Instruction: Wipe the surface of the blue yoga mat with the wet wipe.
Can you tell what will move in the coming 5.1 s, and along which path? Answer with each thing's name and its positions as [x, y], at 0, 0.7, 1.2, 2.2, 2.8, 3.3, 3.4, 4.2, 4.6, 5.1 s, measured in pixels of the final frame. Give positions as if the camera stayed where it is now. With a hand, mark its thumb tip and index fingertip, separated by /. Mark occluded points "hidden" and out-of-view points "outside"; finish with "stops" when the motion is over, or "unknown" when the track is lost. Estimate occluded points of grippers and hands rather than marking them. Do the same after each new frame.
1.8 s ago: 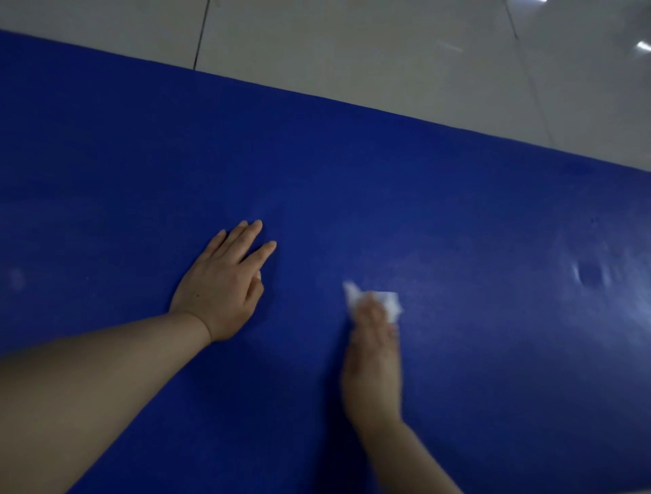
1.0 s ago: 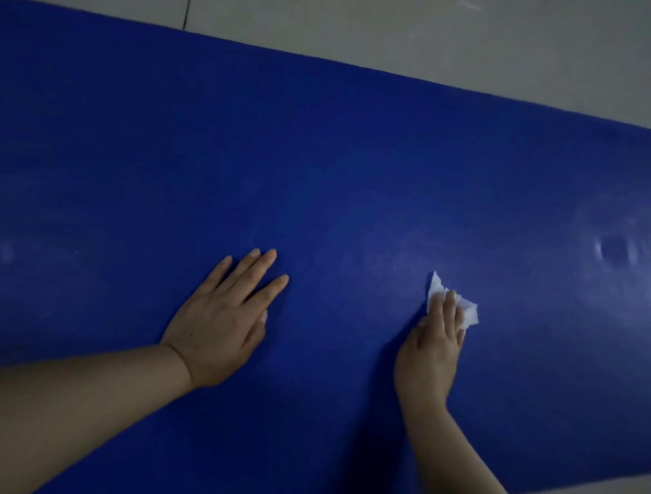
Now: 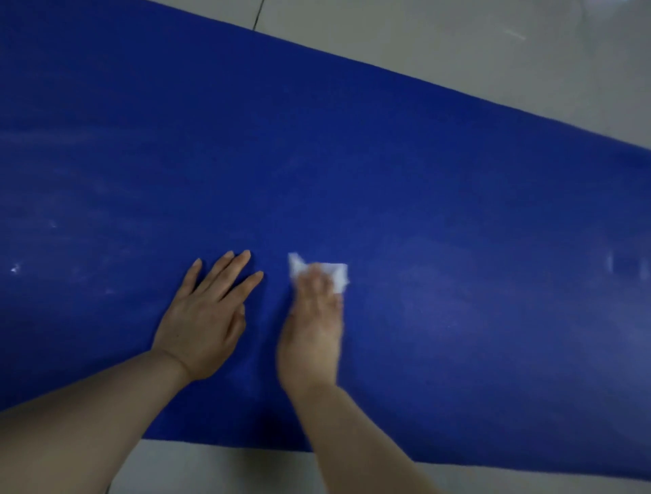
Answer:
white wet wipe: [320, 274] [304, 288] [421, 323] [268, 342] [260, 358] [359, 375] [294, 366] [258, 364] [419, 367] [348, 342]
right hand: [306, 307]/[306, 260] [294, 328]/[293, 279] [400, 351]/[414, 307] [244, 396]/[243, 344] [232, 412]/[242, 356] [334, 413]/[344, 370] [271, 414]/[276, 363] [227, 427]/[234, 371] [397, 391]/[405, 355] [325, 381]/[333, 338]

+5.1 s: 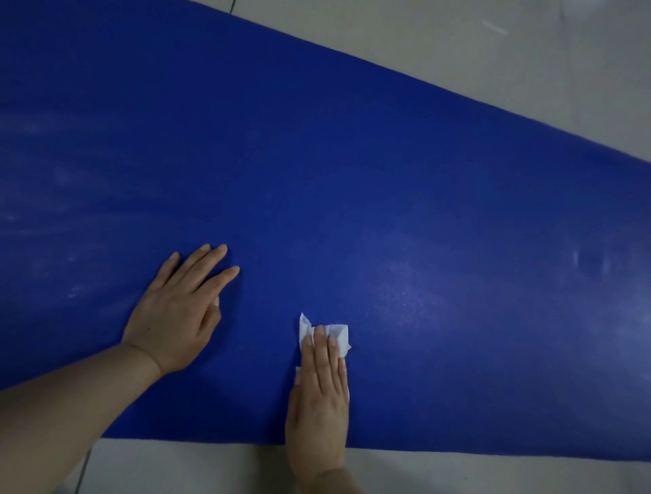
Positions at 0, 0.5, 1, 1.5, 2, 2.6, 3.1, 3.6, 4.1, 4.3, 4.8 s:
white wet wipe: [325, 337] [370, 300] [388, 227] [386, 198] [383, 202] [378, 196] [394, 195] [428, 135] [396, 70] [396, 69] [498, 101]
left hand: [215, 296]/[229, 270] [333, 235]/[341, 203] [342, 229]/[350, 202] [352, 218]/[350, 208] [350, 216]/[358, 190] [361, 241]/[372, 205] [376, 159]/[376, 134] [368, 130]/[363, 101] [371, 138]/[362, 110] [372, 99]/[367, 70] [371, 98]/[370, 71]
right hand: [302, 376]/[310, 334] [353, 329]/[349, 298] [376, 254]/[378, 223] [369, 221]/[374, 193] [355, 225]/[374, 191] [355, 229]/[365, 187] [365, 214]/[390, 183] [417, 150]/[426, 120] [378, 88]/[387, 62] [378, 90]/[386, 63] [481, 107]/[492, 96]

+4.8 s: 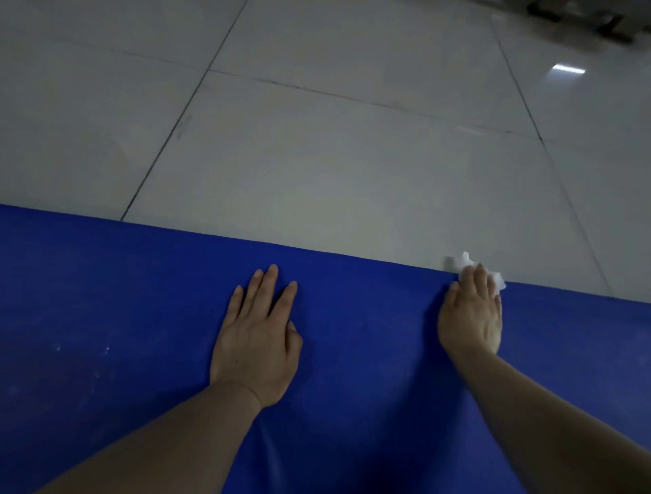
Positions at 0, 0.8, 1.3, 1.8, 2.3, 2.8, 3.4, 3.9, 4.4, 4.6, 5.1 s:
white wet wipe: [479, 274] [484, 291] [380, 288] [388, 274] [509, 340] [351, 324] [434, 343] [309, 341] [496, 394] [321, 362] [508, 427]
left hand: [288, 313]/[291, 269] [289, 315]/[289, 272] [288, 315]/[290, 272] [289, 316]/[290, 270] [287, 315]/[290, 273] [281, 328]/[289, 294] [253, 391]/[256, 342] [255, 394]/[256, 337] [255, 391]/[258, 341] [256, 393]/[258, 340] [256, 415]/[274, 385]
right hand: [457, 284]/[470, 263] [460, 305]/[475, 277] [368, 319]/[367, 267] [368, 297]/[381, 252] [482, 355]/[500, 314] [323, 361]/[335, 313] [418, 369]/[422, 316] [285, 378]/[295, 321] [463, 404]/[500, 369] [303, 404]/[310, 344] [472, 445]/[500, 402]

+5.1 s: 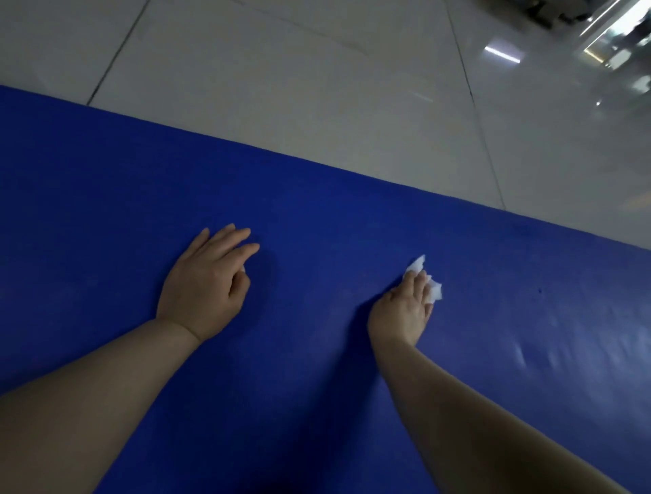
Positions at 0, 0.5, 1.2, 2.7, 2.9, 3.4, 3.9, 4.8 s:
white wet wipe: [424, 281] [386, 279] [393, 271] [419, 317] [359, 309] [425, 318] [279, 300] [309, 345]
left hand: [234, 270]/[249, 248] [241, 289]/[249, 258] [240, 290]/[250, 259] [239, 289]/[250, 259] [239, 289]/[249, 259] [239, 289]/[250, 260] [240, 284]/[248, 257] [223, 398]/[234, 353]
right hand: [400, 296]/[420, 267] [376, 305]/[384, 256] [382, 296]/[391, 251] [393, 333]/[415, 298] [334, 335]/[353, 289] [403, 336]/[419, 299] [245, 341]/[258, 290] [292, 389]/[298, 330]

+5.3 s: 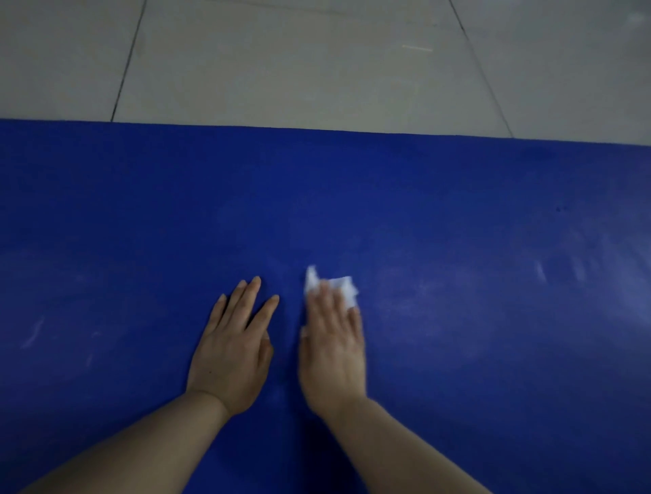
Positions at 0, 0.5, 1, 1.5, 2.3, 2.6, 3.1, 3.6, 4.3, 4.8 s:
white wet wipe: [332, 288] [455, 306] [400, 300] [306, 321] [412, 321] [313, 351] [409, 342] [455, 350] [424, 349] [443, 367]
left hand: [262, 332]/[268, 301] [261, 329]/[267, 297] [259, 329]/[268, 296] [261, 329]/[268, 295] [268, 412]/[271, 362] [265, 406]/[268, 363] stops
right hand: [313, 327]/[318, 277] [427, 324]/[449, 292] [387, 331]/[394, 284] [284, 372]/[287, 326] [399, 351]/[407, 302] [299, 395]/[297, 340] [375, 375]/[404, 330] [426, 367]/[450, 336] [400, 373]/[425, 332] [416, 388]/[440, 349]

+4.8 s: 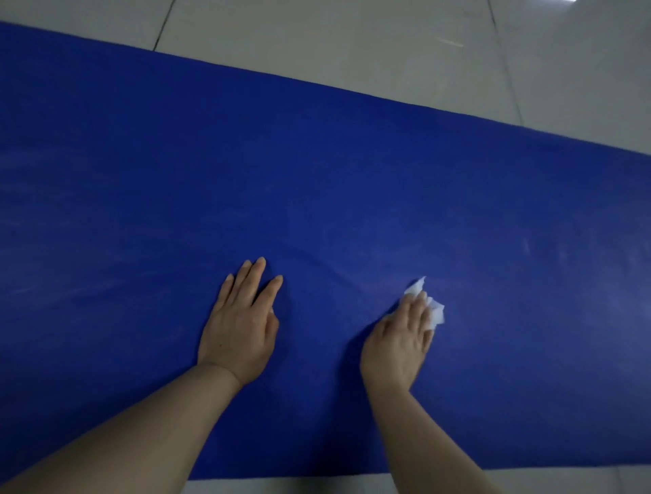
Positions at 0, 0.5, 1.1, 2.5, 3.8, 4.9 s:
white wet wipe: [424, 304] [289, 299] [382, 313] [280, 351] [280, 380] [268, 384]
left hand: [266, 308]/[273, 278] [259, 342]/[244, 299] [242, 345]/[242, 306] [243, 340]/[243, 305] [217, 347]/[215, 309] [220, 343]/[219, 309]
right hand: [397, 319]/[424, 289] [265, 341]/[271, 291] [349, 335]/[376, 293] [259, 406]/[259, 354] [266, 432]/[267, 367] [244, 445]/[250, 389]

